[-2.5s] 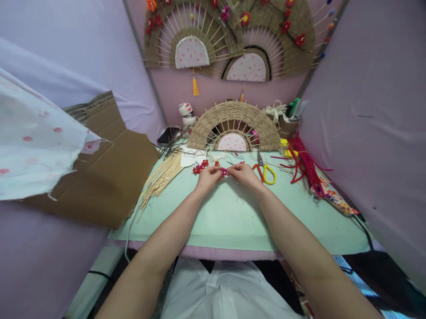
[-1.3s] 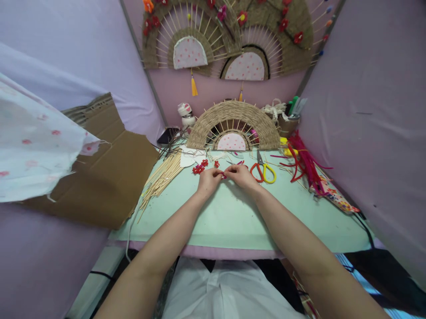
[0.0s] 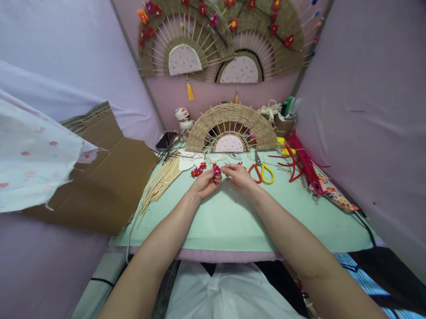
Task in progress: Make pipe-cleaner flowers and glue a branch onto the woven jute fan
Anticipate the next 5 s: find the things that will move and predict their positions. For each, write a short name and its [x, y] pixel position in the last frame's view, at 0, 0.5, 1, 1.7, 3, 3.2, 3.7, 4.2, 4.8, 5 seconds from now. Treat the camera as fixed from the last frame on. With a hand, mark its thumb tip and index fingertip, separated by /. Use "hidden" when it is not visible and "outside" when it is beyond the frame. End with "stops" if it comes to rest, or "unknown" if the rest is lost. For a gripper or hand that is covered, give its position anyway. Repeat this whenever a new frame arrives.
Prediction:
magenta pipe-cleaner flower: [217, 172] [219, 178] [219, 182] [219, 172] [217, 173] [218, 174] [219, 175] [216, 172] [218, 177] [218, 177]
left hand: [219, 171]/[218, 170] [221, 179]/[220, 176] [221, 184]/[222, 181] [218, 173]/[217, 168] [220, 177]/[217, 172] [221, 176]/[218, 172] [223, 177]/[220, 175] [220, 172]/[218, 172] [223, 176]/[223, 174] [223, 177]/[223, 174]
right hand: [220, 169]/[221, 170] [220, 174]/[221, 176] [222, 178]/[222, 180] [219, 170]/[225, 173] [221, 168]/[221, 171] [221, 170]/[221, 173] [222, 172]/[222, 176] [221, 168]/[221, 172] [221, 173]/[220, 175] [220, 173]/[220, 174]

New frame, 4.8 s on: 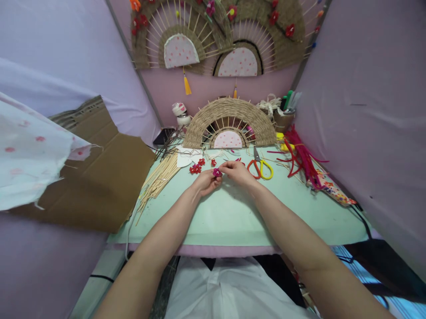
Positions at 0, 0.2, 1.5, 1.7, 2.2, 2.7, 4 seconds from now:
magenta pipe-cleaner flower: [216, 173] [217, 174] [220, 179] [215, 169] [213, 165] stops
left hand: [222, 172]/[221, 170] [222, 173]/[221, 170] [222, 174]/[220, 178] [217, 170]/[215, 170] [212, 168]/[210, 164] [212, 165]/[209, 163] [217, 164]/[215, 166]

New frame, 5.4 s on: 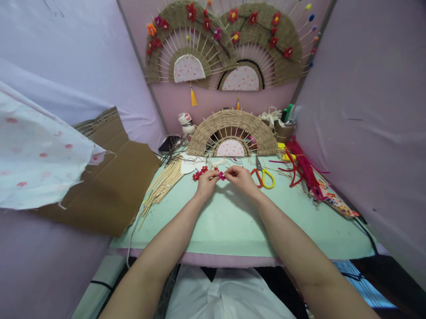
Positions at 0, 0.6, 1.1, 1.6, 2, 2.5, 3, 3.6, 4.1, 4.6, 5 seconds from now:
magenta pipe-cleaner flower: [222, 175] [225, 181] [225, 183] [227, 189] [217, 172] [223, 176] [220, 173] [219, 175] [205, 180] stops
red pipe-cleaner flower: hidden hidden hidden hidden hidden hidden hidden [199, 176] [199, 177] [181, 161] [198, 171]
left hand: [221, 176]/[222, 177] [226, 181]/[227, 182] [228, 184]/[227, 185] [228, 190]/[228, 190] [220, 173]/[218, 173] [220, 176]/[222, 176] [219, 174]/[220, 171] [180, 166]/[179, 160] [198, 174]/[197, 172] [177, 160]/[177, 160] [194, 165]/[195, 164]
right hand: [225, 175]/[224, 176] [227, 177]/[224, 178] [227, 178]/[225, 180] [226, 183]/[223, 186] [226, 173]/[225, 176] [225, 177]/[228, 180] [221, 173]/[221, 175] [220, 175]/[218, 173] [221, 179]/[218, 178] [225, 176]/[221, 176] [232, 171]/[228, 170]

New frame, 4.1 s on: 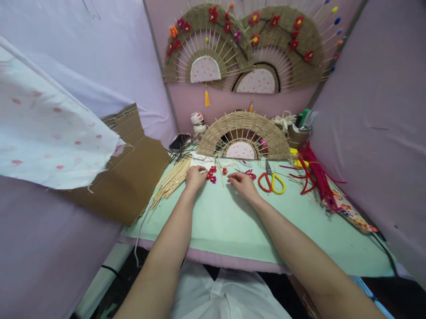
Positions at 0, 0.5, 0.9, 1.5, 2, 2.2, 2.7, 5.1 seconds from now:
red pipe-cleaner flower: [208, 175] [192, 158] [207, 170] stops
left hand: [207, 173]/[206, 171] [188, 157]/[188, 158] [204, 164]/[204, 163] [191, 160]/[192, 157] [189, 163]/[183, 157] [187, 162]/[182, 159] [189, 157]/[190, 159] [194, 162]/[193, 159]
right hand: [230, 179]/[227, 178] [234, 177]/[230, 176] [241, 172]/[237, 171] [280, 160]/[280, 158] [259, 153]/[261, 150] [271, 154]/[273, 155] [340, 179]/[343, 182] [278, 151]/[277, 152]

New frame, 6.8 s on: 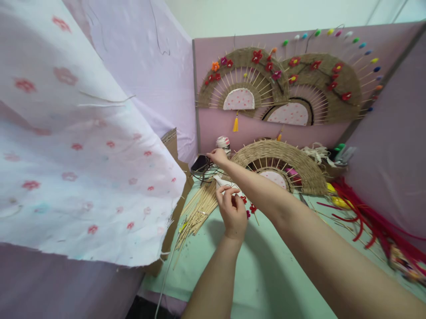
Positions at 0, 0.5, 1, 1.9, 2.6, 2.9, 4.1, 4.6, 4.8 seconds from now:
dark brown branch: [208, 166] [214, 155] [210, 150] [225, 155] [261, 201] [264, 203] [293, 191] [322, 181] [327, 180]
left hand: [234, 197]/[241, 193] [229, 196]/[228, 190] [229, 195]/[227, 191] [221, 187]/[226, 186] [268, 206]/[257, 199] [272, 209]/[261, 202] [281, 208]/[276, 205] [287, 172]/[287, 169] [281, 163]/[278, 159]
right hand: [207, 154]/[209, 158] [213, 138]/[216, 143] [215, 139]/[217, 141] [231, 143]/[233, 145] [276, 206]/[273, 206] [267, 216]/[266, 217] [297, 200]/[293, 203] [324, 192]/[318, 193] [326, 190]/[320, 192]

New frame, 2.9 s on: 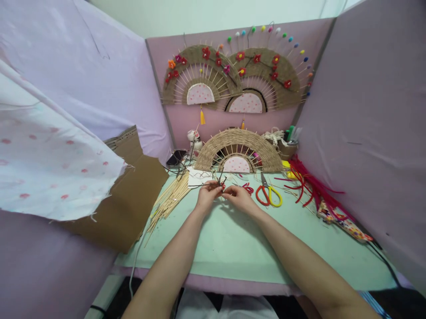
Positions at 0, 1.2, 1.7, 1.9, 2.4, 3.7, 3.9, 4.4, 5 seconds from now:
dark brown branch: [220, 183] [245, 171] [263, 159] [267, 158] [261, 158] [283, 152] [310, 143] [313, 139] [303, 157]
plain woven jute fan: [238, 152] [238, 152] [238, 152] [238, 148] [239, 150] [212, 124] [208, 121] [217, 131] [230, 186]
left hand: [223, 187]/[218, 184] [230, 184]/[227, 183] [244, 156]/[243, 154] [240, 150]/[239, 146] [239, 147]/[239, 146] [222, 122]/[224, 122] [216, 121]/[218, 120] [221, 130]/[223, 128] [226, 185]/[228, 184]
right hand: [223, 194]/[224, 195] [248, 178]/[246, 181] [265, 167]/[262, 169] [265, 166]/[263, 169] [263, 166]/[260, 169] [287, 159]/[285, 162] [305, 149]/[299, 154] [308, 148]/[306, 150] [303, 168]/[300, 167]

